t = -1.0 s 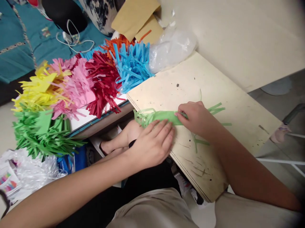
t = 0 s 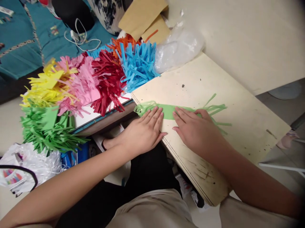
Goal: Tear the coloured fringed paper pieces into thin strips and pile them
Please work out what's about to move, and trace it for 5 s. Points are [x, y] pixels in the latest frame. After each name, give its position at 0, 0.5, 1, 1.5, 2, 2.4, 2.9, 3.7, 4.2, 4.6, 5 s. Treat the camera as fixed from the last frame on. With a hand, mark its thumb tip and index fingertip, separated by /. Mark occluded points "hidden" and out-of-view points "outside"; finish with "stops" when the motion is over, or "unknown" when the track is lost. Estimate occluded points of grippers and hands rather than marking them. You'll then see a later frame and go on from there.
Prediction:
green fringed paper piece: [169, 112] [163, 118] [168, 117] [165, 116] [166, 114] [162, 115] [163, 114] [163, 116] [163, 117] [163, 116] [161, 116]
left hand: [166, 135]/[166, 115] [155, 122]/[154, 125] [156, 112]/[156, 115] [152, 112]/[155, 112] [153, 116]/[158, 116] [150, 118]/[152, 121] [151, 112]/[151, 116] [152, 113]/[148, 116] [151, 114]/[147, 118] [151, 113]/[147, 117] [152, 117]/[155, 117]
right hand: [175, 124]/[172, 115] [171, 126]/[174, 124] [179, 114]/[182, 120] [176, 112]/[182, 119] [176, 113]/[176, 117] [170, 119]/[171, 121] [174, 115]/[175, 120] [176, 115]/[179, 121] [175, 114]/[180, 120] [175, 114]/[181, 118] [173, 117]/[172, 124]

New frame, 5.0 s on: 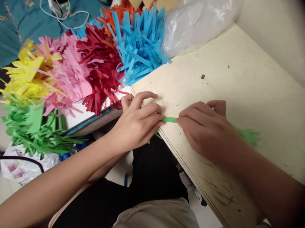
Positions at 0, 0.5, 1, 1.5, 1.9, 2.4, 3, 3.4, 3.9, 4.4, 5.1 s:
green fringed paper piece: [170, 120] [168, 119] [169, 119] [170, 120] [171, 119] [169, 127] [168, 149] [183, 180] [177, 188] [177, 179] [176, 169]
left hand: [158, 122]/[162, 121] [154, 117]/[157, 122] [150, 116]/[153, 119] [155, 113]/[153, 119] [152, 118]/[164, 121] [161, 126]/[159, 130] [167, 155]/[164, 155] [203, 199]/[178, 176] [195, 183]/[173, 157] [189, 162]/[174, 150] [189, 163]/[177, 151]
right hand: [188, 123]/[185, 132] [182, 123]/[184, 130] [190, 120]/[189, 129] [187, 119]/[192, 127] [187, 126]/[177, 130] [175, 126]/[179, 132] [174, 149]/[185, 157] [195, 200]/[194, 190] [179, 165]/[183, 153] [171, 153]/[172, 145] [167, 147]/[183, 145]

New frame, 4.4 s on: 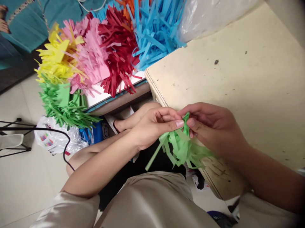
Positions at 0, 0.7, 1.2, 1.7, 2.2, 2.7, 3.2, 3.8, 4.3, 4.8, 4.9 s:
green fringed paper piece: [182, 141] [181, 136] [174, 157] [167, 161] [165, 148] [172, 136] [177, 117] [175, 118] [174, 119] stops
left hand: [193, 125]/[181, 123] [193, 130]/[184, 123] [188, 140]/[188, 138] [180, 150]/[182, 150] [183, 136]/[173, 135] [186, 116]/[180, 118] [188, 97]/[186, 101] [185, 99]/[185, 102] [188, 98]/[186, 103] [188, 98]/[184, 101] [188, 99]/[184, 101]
right hand: [179, 119]/[180, 117] [176, 117]/[190, 119] [188, 132]/[190, 132] [184, 127]/[184, 133] outside [219, 41]/[218, 44] [193, 92]/[197, 92] [189, 95]/[193, 95] [188, 97]/[192, 97] stops

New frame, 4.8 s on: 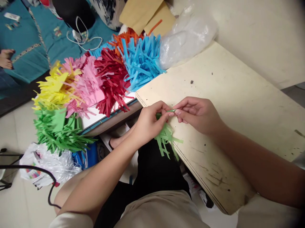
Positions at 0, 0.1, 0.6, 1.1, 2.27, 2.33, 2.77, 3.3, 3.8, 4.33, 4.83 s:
green fringed paper piece: [165, 133] [165, 133] [164, 134] [165, 133] [235, 58] [239, 54] [248, 53] stops
stack of orange fringed paper: [127, 39] [127, 39] [127, 39] [127, 39] [127, 39] [127, 39] [127, 39] [127, 39] [127, 39] [126, 40] [135, 11]
left hand: [173, 113]/[170, 115] [173, 113]/[170, 116] [170, 112]/[171, 114] [174, 114]/[172, 116] [136, 118]/[135, 108] [130, 121]/[131, 115] [139, 137]/[141, 139] [130, 152]/[137, 157] stops

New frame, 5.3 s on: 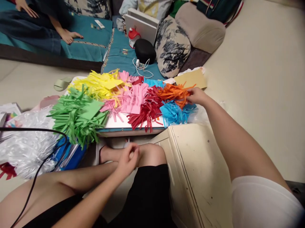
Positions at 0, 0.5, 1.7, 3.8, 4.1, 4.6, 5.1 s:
stack of orange fringed paper: [175, 94] [186, 89] [167, 94] [171, 91] stops
left hand: [139, 148]/[140, 151] [173, 121]/[174, 119] [150, 107]/[158, 104] [163, 87]/[163, 85] [165, 101]/[169, 100] [164, 104]/[166, 105] [162, 103]/[166, 100]
right hand: [182, 100]/[183, 99] [206, 73]/[204, 73] [172, 95]/[172, 92] [175, 101]/[171, 102] [171, 104]/[170, 104] [171, 106]/[170, 107] [164, 106]/[168, 107]

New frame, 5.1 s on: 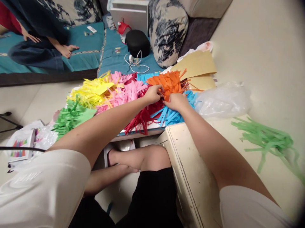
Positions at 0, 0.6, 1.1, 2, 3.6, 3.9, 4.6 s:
stack of orange fringed paper: [168, 84] [167, 84] [167, 84] [168, 82] [170, 84] [175, 95] [175, 95]
orange fringed paper piece: hidden hidden hidden [179, 87] hidden [226, 184] outside
left hand: [160, 98]/[164, 94] [161, 99]/[164, 94] [161, 98]/[164, 92] [173, 87]/[173, 91] [170, 99]/[172, 97] [181, 74]/[196, 76] outside/[221, 216]
right hand: [163, 101]/[169, 101] [168, 99]/[167, 100] [169, 99]/[167, 100] [191, 87]/[191, 82] unknown

